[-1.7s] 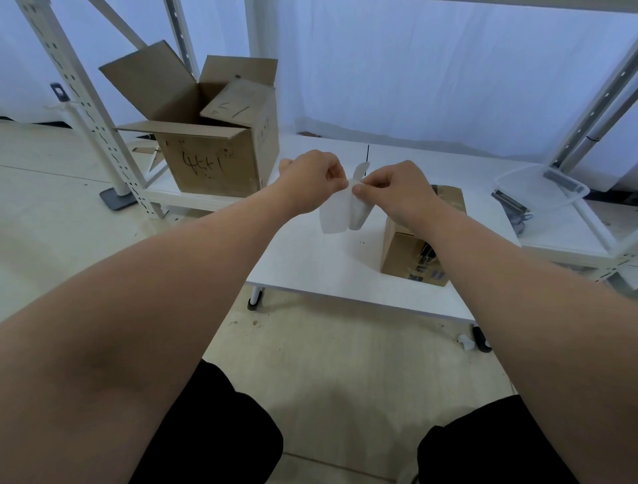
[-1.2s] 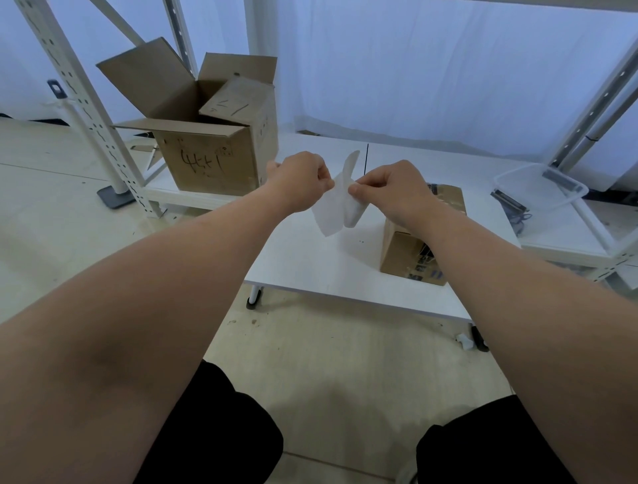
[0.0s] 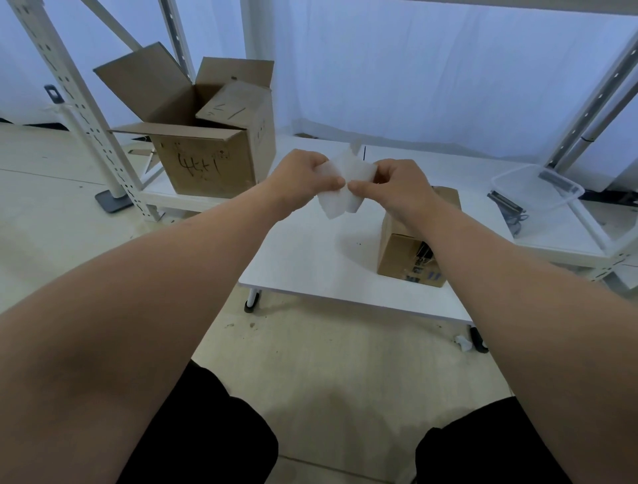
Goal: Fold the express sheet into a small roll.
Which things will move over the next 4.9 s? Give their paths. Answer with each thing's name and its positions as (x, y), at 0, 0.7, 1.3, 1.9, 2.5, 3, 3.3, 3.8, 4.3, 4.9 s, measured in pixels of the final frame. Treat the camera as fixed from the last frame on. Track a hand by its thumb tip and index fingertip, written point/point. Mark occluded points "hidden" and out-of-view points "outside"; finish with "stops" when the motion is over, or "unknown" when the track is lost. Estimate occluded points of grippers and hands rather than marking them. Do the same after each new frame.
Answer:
translucent label backing sheet: (333, 198) (330, 199) (332, 194) (342, 191) (343, 193) (335, 209) (325, 199) (323, 176) (316, 175) (327, 163)
left hand: (343, 181)/(334, 183) (335, 179)/(321, 175) (325, 177)/(313, 175) (357, 167)/(329, 156) (348, 179)/(342, 181) (355, 195)/(343, 177) (344, 187)/(330, 181) (328, 184)/(319, 163) (328, 180)/(314, 163) (334, 178)/(312, 134)
right hand: (348, 182)/(358, 185) (350, 193)/(361, 199) (353, 190)/(358, 190) (368, 175)/(365, 164) (367, 177)/(364, 165) (367, 182)/(369, 176) (362, 184)/(368, 179) (350, 189)/(357, 181) (345, 166)/(356, 161) (359, 183)/(369, 162)

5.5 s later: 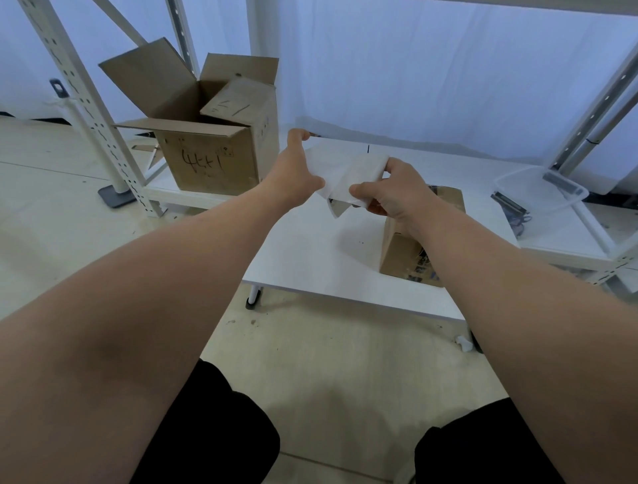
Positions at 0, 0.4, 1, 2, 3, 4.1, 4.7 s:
white printed express label: (359, 178) (353, 181) (350, 187) (358, 196) (357, 198) (361, 205) (369, 194)
translucent label backing sheet: (325, 168) (320, 171) (319, 178) (337, 167) (331, 208) (329, 224) (345, 209)
left hand: (321, 179)/(308, 137) (311, 180)/(306, 143) (299, 181)/(301, 146) (329, 173)/(330, 146) (331, 180)/(326, 184) (335, 200)/(321, 199) (340, 179)/(330, 184)
right hand: (350, 189)/(361, 167) (345, 193)/(358, 171) (348, 201)/(359, 178) (364, 176)/(376, 171) (362, 187)/(361, 155) (368, 192)/(357, 189) (384, 186)/(369, 194)

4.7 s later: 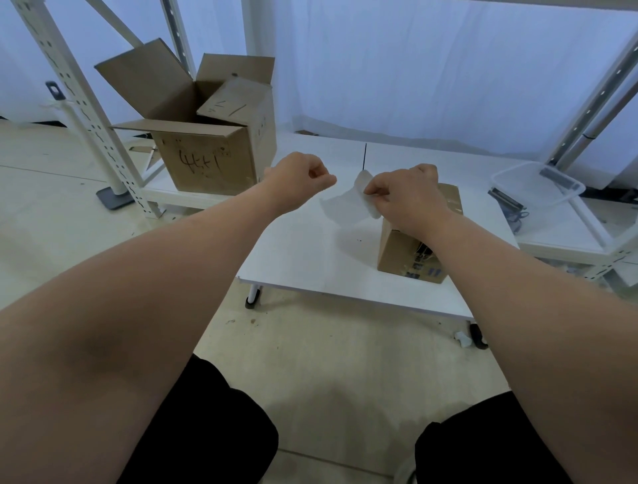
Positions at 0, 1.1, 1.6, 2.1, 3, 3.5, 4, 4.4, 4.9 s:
white printed express label: (365, 192) (339, 190) (338, 191) (362, 171) (356, 164) (371, 164) (374, 163) (376, 167) (384, 170)
translucent label backing sheet: (342, 208) (328, 202) (323, 194) (326, 197) (315, 183) (319, 173) (327, 153) (340, 162) (341, 168)
left hand: (336, 177)/(326, 183) (318, 171)/(314, 176) (310, 168)/(309, 175) (341, 177)/(329, 171) (323, 168)/(312, 180) (321, 169)/(307, 164) (298, 147)/(318, 120) (329, 176)/(315, 160) (313, 178)/(307, 178)
right hand: (380, 184)/(365, 192) (354, 182)/(338, 189) (352, 178)/(345, 185) (377, 172)/(367, 175) (360, 170)/(373, 173) (382, 167)/(387, 162) (389, 168)/(404, 164) (393, 169)/(408, 164) (409, 155)/(440, 144)

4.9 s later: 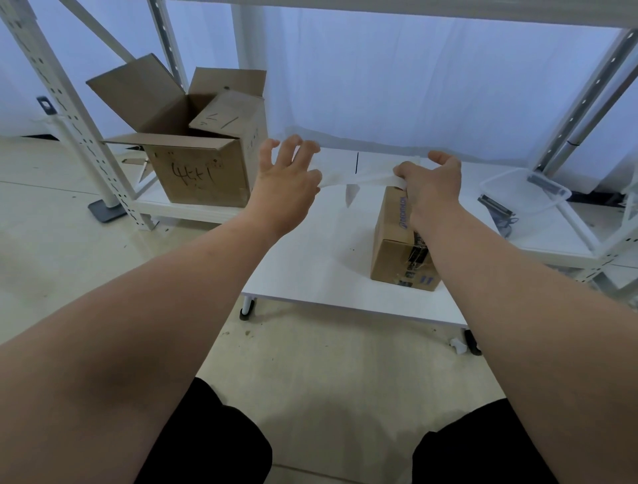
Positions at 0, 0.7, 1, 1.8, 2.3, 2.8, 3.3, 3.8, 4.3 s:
white printed express label: (374, 181) (371, 176) (368, 165) (360, 177) (348, 174) (355, 174) (360, 180) (361, 184) (367, 180)
translucent label backing sheet: (332, 180) (330, 196) (345, 186) (312, 188) (296, 210) (304, 209) (308, 211) (307, 219) (320, 214)
left hand: (305, 190)/(298, 190) (312, 189)/(317, 176) (332, 185)/(322, 185) (305, 165)/(299, 181) (303, 180)/(294, 189) (317, 173)/(313, 184) (314, 179)/(304, 191) (305, 185)/(301, 195) (308, 185)/(306, 192)
right hand: (397, 166)/(427, 155) (377, 170)/(398, 153) (370, 167)/(382, 153) (379, 170)/(403, 152) (378, 151)/(382, 146) (385, 166)/(386, 158) (385, 156)/(384, 170) (390, 157)/(387, 166) (399, 153)/(397, 166)

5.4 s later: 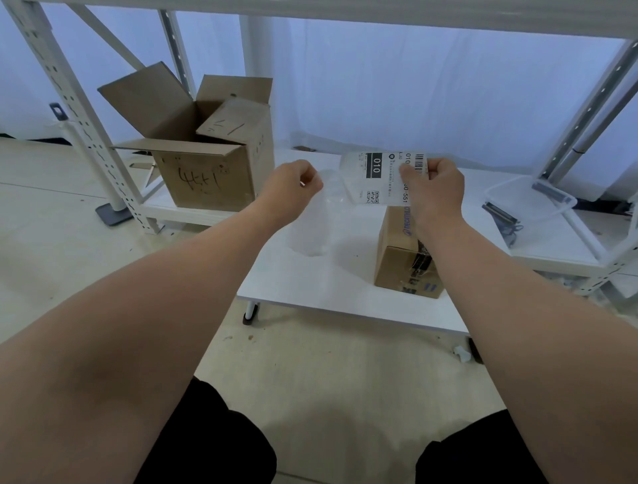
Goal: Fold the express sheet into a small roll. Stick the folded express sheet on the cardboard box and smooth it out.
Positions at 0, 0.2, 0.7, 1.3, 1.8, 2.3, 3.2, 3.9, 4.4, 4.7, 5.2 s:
white printed express label: (384, 178) (384, 175) (392, 166) (425, 182) (420, 193) (455, 196) (434, 187) (423, 225) (413, 222) (410, 221) (406, 226)
translucent label backing sheet: (314, 222) (320, 224) (330, 216) (320, 223) (321, 241) (334, 258) stops
small taped cardboard box: (409, 252) (409, 252) (409, 252) (409, 252) (409, 252) (409, 252) (383, 228) (399, 261) stops
left hand: (319, 177)/(314, 186) (316, 180)/(310, 187) (311, 180)/(306, 190) (297, 195)/(291, 205) (301, 225)/(297, 229) (384, 206)/(375, 191) (405, 207)/(377, 231) (386, 242)/(369, 248) (392, 205)/(383, 211) (387, 224)/(388, 216) (385, 224)/(388, 215)
right hand: (406, 164)/(414, 166) (402, 164)/(412, 160) (413, 158)/(422, 155) (426, 172)/(435, 168) (418, 187)/(431, 181) (458, 193)/(469, 187) (428, 198)/(431, 189) (418, 225)/(414, 219) (414, 216)/(406, 205) (418, 215)/(435, 207) (414, 228)/(420, 222)

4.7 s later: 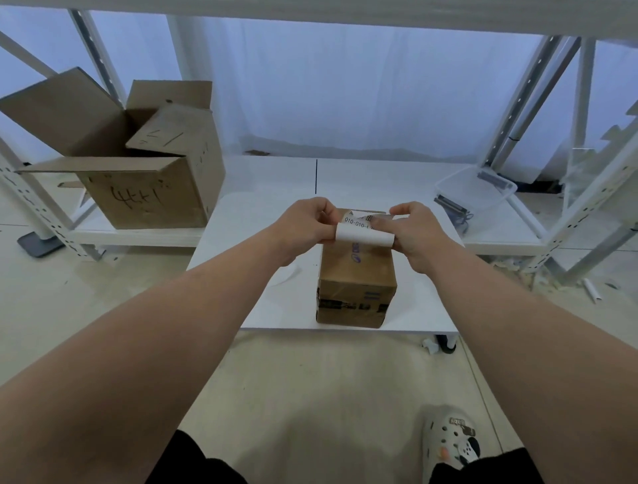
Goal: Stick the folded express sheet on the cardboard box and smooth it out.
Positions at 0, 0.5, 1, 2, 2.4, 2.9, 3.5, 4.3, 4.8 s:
white printed express label: (363, 229) (360, 233) (360, 231) (360, 236) (358, 236) (358, 236) (358, 240) stops
left hand: (340, 234)/(339, 226) (339, 233)/(341, 223) (334, 235)/(339, 227) (332, 232)/(341, 226) (332, 234)/(340, 228) (333, 235)/(340, 230) (332, 234)/(340, 227) (341, 235)/(320, 233) (316, 243)/(333, 239)
right hand: (370, 221)/(386, 211) (368, 235)/(373, 229) (373, 234)/(374, 234) (375, 237)/(370, 235) (375, 237)/(371, 235) (375, 239)/(373, 236) (374, 239)/(371, 237) (366, 238)/(387, 243) (384, 240)/(366, 238)

